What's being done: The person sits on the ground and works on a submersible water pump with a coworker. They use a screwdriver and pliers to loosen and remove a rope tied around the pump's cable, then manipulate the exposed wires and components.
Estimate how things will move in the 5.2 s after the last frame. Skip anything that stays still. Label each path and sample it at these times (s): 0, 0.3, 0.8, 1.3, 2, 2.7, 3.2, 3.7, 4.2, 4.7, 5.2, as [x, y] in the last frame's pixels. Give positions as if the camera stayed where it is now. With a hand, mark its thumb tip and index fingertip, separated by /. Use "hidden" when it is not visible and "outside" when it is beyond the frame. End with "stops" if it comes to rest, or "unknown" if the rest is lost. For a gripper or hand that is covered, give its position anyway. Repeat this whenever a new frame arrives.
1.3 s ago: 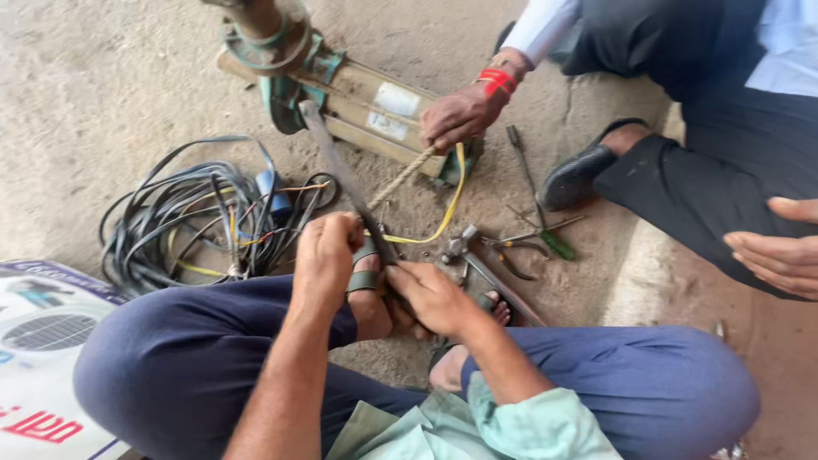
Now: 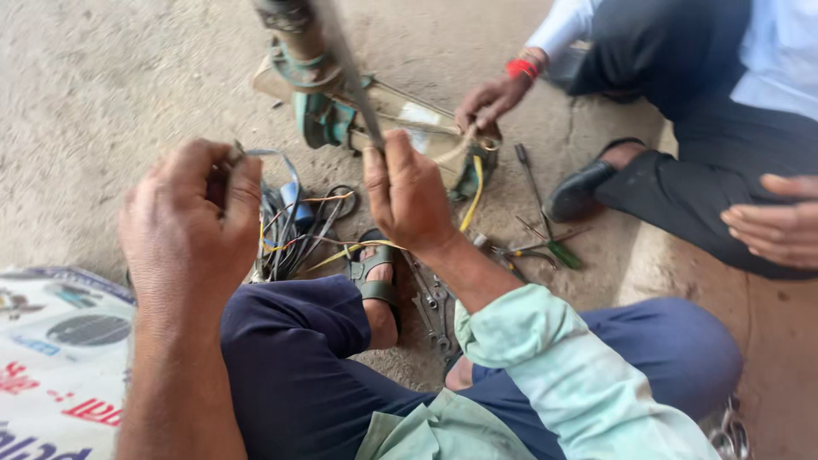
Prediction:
metal hacksaw blade: [357, 87] [456, 141] [449, 173] [449, 178] [461, 169] [452, 187] [464, 183] [481, 172] [481, 168] [468, 172] [467, 172]
beige twisted rope: [450, 148] [450, 148] [450, 148] [450, 148] [456, 111] [452, 119] [458, 119] [463, 108] stops
left hand: [253, 166]/[237, 174] [395, 208]/[384, 166] [420, 166]/[425, 168] [412, 113]/[420, 123] [467, 126]/[452, 98] [454, 122]/[451, 124] [464, 109]/[460, 110] [468, 138]/[462, 118] [468, 143]/[467, 142] [463, 133]/[457, 135] [457, 119]/[455, 120]
right hand: [374, 159]/[381, 159] [443, 209]/[444, 210] [447, 236]/[451, 236] [452, 239]/[458, 246] [460, 226]/[460, 233] [457, 241]/[459, 243] [461, 239]/[463, 241] [471, 234]/[471, 241] [473, 232]/[472, 243] [467, 232]/[463, 244] [466, 232]/[464, 244]

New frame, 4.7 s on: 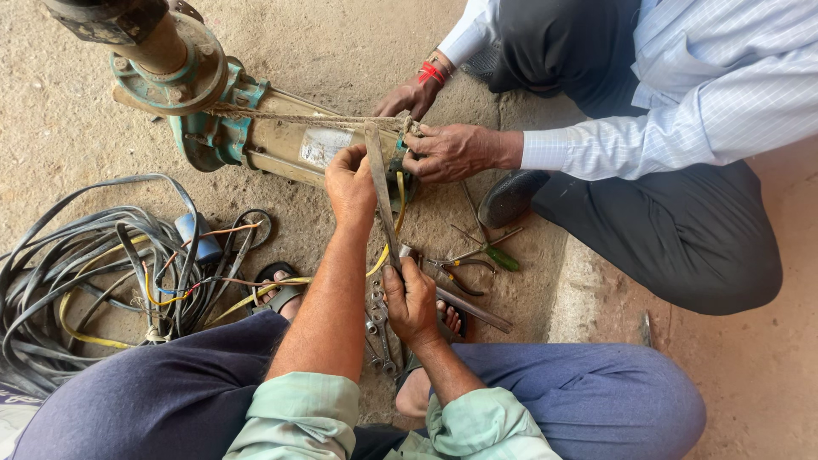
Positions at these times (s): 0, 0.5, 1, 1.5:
beige twisted rope: [368, 123] [368, 123] [381, 155] [390, 189]
left hand: [375, 149]/[371, 150] [366, 135]/[366, 135] [373, 147]/[357, 138] [353, 208]/[353, 208]

